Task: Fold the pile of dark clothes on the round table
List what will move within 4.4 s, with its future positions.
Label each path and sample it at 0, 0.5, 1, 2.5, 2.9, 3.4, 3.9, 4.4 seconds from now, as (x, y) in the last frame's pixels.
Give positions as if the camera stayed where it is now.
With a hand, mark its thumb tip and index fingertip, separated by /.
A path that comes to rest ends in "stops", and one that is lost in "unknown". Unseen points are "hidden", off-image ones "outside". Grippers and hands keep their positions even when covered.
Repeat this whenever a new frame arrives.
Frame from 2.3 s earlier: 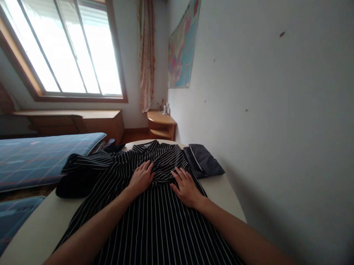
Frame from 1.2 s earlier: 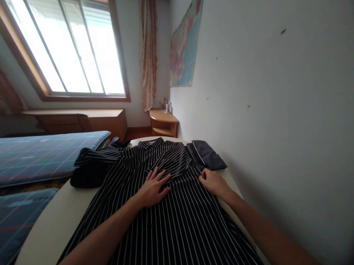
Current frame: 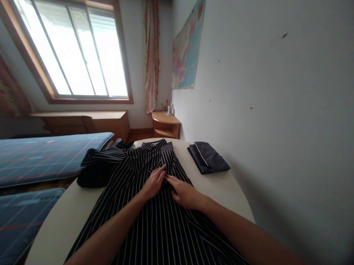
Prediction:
black shirt with white stripes: (154, 197) (150, 192) (148, 188) (147, 185) (147, 181) stops
left hand: (163, 171)/(166, 165) (165, 174)/(168, 171) (169, 178)/(171, 171) (160, 175)/(163, 165) (162, 175)/(163, 165) (162, 174)/(165, 164) (160, 175)/(162, 166) (159, 179)/(165, 168)
right hand: (173, 193)/(164, 178) (166, 156)/(165, 156) (161, 154)/(165, 150) (166, 145)/(169, 147) (163, 144)/(161, 141) (162, 143)/(162, 143) (170, 142)/(170, 141) (170, 141)/(169, 138)

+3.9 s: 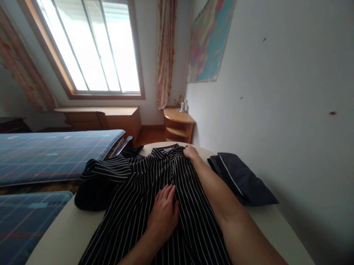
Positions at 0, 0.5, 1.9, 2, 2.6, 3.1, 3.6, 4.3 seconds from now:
black shirt with white stripes: (157, 202) (157, 202) (175, 231) (177, 235) (173, 260) outside outside (171, 263)
left hand: (174, 202)/(176, 187) (171, 207)/(179, 191) (183, 186)/(186, 176) (185, 195)/(192, 190) outside outside outside outside
right hand: (185, 149)/(185, 147) (185, 148)/(184, 144) outside/(233, 264) outside (220, 228)/(218, 225) (212, 244)/(204, 228) (211, 242)/(203, 230) (207, 244)/(198, 220)

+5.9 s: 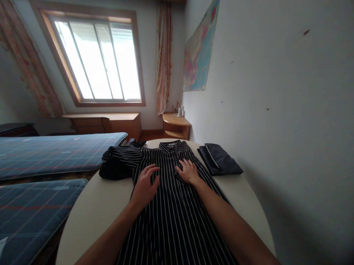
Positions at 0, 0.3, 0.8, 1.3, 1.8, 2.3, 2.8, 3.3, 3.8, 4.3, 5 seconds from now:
left hand: (157, 176)/(160, 169) (144, 172)/(140, 165) unknown
right hand: (176, 167)/(180, 161) (182, 166)/(186, 161) (183, 165)/(186, 161) (183, 164)/(183, 160) outside/(125, 237) (170, 170)/(172, 179) (176, 189)/(168, 183) (189, 170)/(179, 161) (189, 170)/(188, 170) (199, 161)/(197, 163) (183, 167)/(186, 169)

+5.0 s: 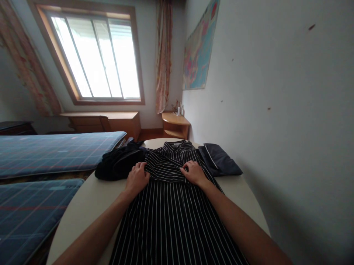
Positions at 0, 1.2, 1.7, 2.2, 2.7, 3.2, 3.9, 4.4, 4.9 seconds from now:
black shirt with white stripes: (174, 196) (174, 182) (175, 183) (174, 183) (172, 188) (172, 193) stops
left hand: (146, 171)/(147, 163) (147, 175)/(153, 174) (140, 174)/(145, 172) (138, 175)/(139, 168) (138, 176)/(135, 170) (137, 174)/(137, 168) (137, 173)/(138, 168) stops
right hand: (181, 168)/(184, 169) (147, 145)/(149, 148) (154, 149)/(156, 147) (153, 151)/(154, 147) (148, 168)/(150, 160) (154, 172)/(158, 164) (165, 170)/(168, 162) outside outside

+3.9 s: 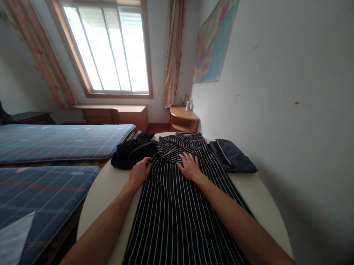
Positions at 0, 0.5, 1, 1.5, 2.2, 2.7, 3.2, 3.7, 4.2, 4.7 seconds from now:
black shirt with white stripes: (185, 187) (185, 187) (186, 187) (185, 187) (183, 194) (186, 192) (185, 190) (187, 185) (187, 182) (192, 182)
left hand: (151, 164)/(151, 160) (150, 163)/(149, 159) (149, 163)/(149, 159) (150, 163)/(150, 159) (151, 165)/(149, 158) (149, 163)/(150, 158) (153, 166)/(155, 161) (159, 173)/(165, 165) (161, 175)/(169, 170) (177, 171)/(179, 163)
right hand: (178, 163)/(180, 155) outside/(145, 252) outside/(139, 249) outside/(139, 246) outside/(122, 264) outside (153, 250)/(144, 223) (162, 148)/(165, 146) (160, 149)/(157, 147) (181, 141)/(178, 138)

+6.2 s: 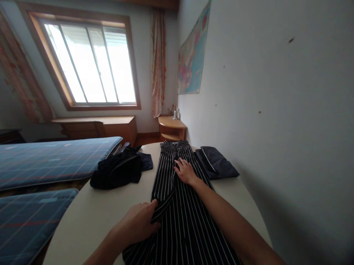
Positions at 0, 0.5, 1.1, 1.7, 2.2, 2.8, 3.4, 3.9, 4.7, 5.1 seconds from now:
black shirt with white stripes: (183, 194) (182, 199) (181, 199) (181, 198) (179, 195) (180, 206) (181, 211) (183, 214) (182, 211) (183, 203)
left hand: (155, 225)/(158, 214) outside/(186, 242) (181, 233)/(183, 238) outside/(193, 221) (176, 244)/(183, 207) outside/(178, 252) (179, 254)/(183, 251) outside outside (144, 220)/(159, 210)
right hand: (175, 167)/(175, 161) (181, 191)/(176, 177) (176, 187)/(171, 180) (177, 192)/(176, 180) (176, 189)/(175, 176) outside/(191, 243) (204, 264)/(200, 261) outside outside/(204, 264) (217, 221)/(204, 216)

